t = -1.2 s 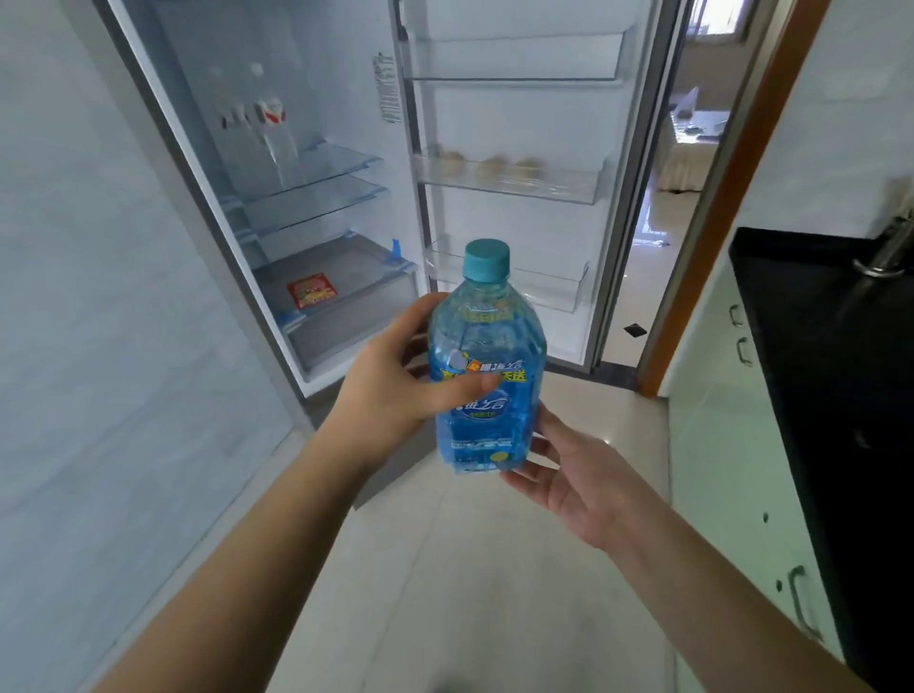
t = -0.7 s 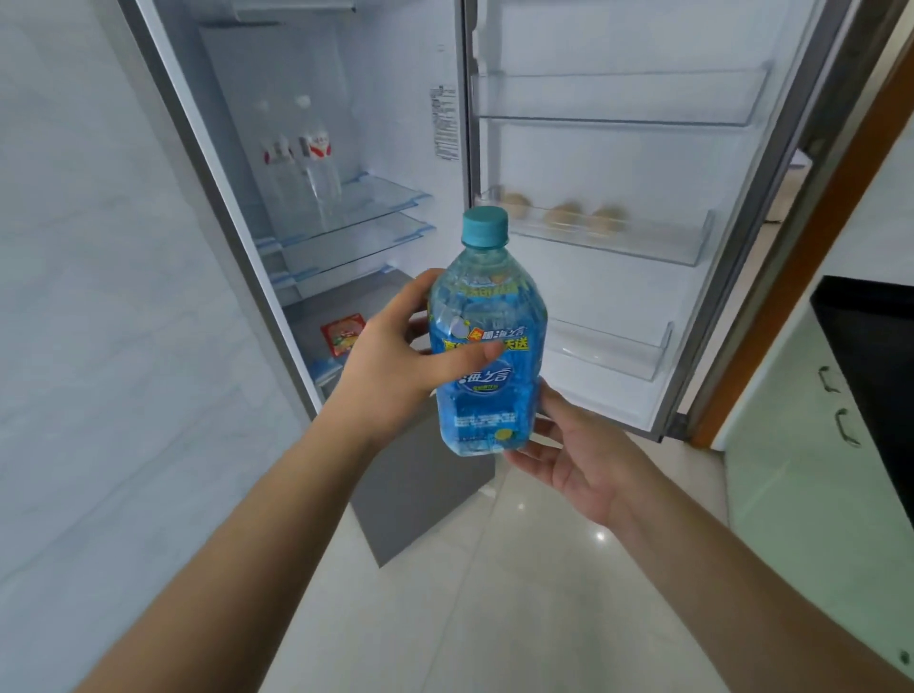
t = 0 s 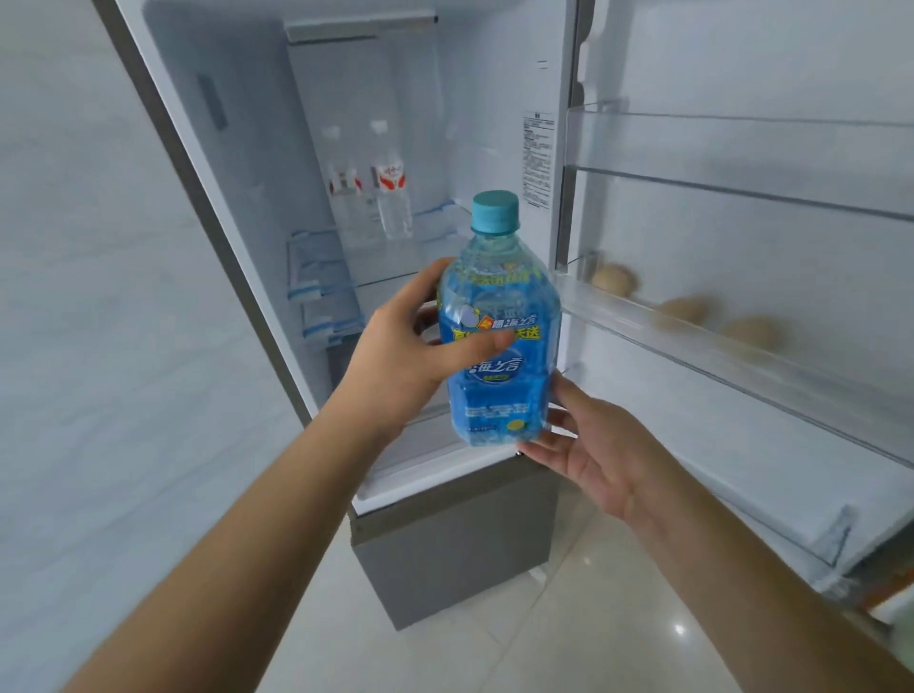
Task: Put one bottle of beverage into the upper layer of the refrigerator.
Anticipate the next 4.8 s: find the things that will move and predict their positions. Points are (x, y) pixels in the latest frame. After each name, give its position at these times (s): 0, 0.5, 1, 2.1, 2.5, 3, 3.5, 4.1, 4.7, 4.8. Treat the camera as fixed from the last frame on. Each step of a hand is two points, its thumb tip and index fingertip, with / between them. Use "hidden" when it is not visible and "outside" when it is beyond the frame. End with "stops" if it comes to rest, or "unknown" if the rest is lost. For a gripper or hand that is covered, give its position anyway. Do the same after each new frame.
blue beverage bottle: (498, 329) (401, 253) (374, 199) stops
left hand: (509, 337)/(479, 271) (400, 248)/(377, 212) (372, 188)/(359, 170) (378, 193)/(364, 171) (380, 191)/(363, 174) (376, 189)/(346, 177) (358, 249)/(342, 231) (365, 341)/(358, 312) (450, 396)/(443, 362) (472, 409)/(464, 372)
right hand: (544, 368)/(522, 385) (440, 277)/(431, 301) (406, 234)/(400, 248) (388, 236)/(393, 235) (389, 239)/(394, 235) (388, 239)/(398, 232) (385, 261)/(400, 242) (392, 336)/(410, 310) (498, 414)/(515, 377) (522, 423)/(540, 386)

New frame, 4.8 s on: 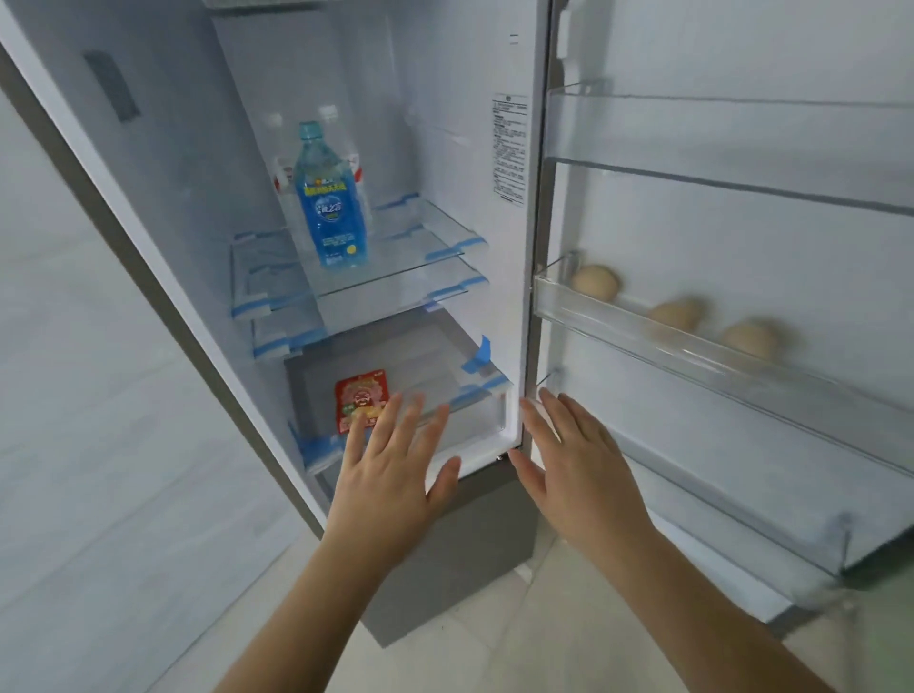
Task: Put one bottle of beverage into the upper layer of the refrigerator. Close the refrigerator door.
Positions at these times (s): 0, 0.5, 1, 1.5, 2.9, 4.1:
gray upper refrigerator door: (728, 293) (728, 293) (728, 293) (728, 293) (607, 308) (409, 202)
left hand: (456, 452)/(444, 401) (600, 523)/(597, 456) (815, 629)/(815, 556) (861, 642)/(843, 560) outside/(519, 644) (262, 498)/(228, 432)
right hand: (513, 456)/(530, 409) (692, 548)/(709, 517) (857, 687)/(894, 628) (892, 660)/outside outside (296, 449)/(285, 380)

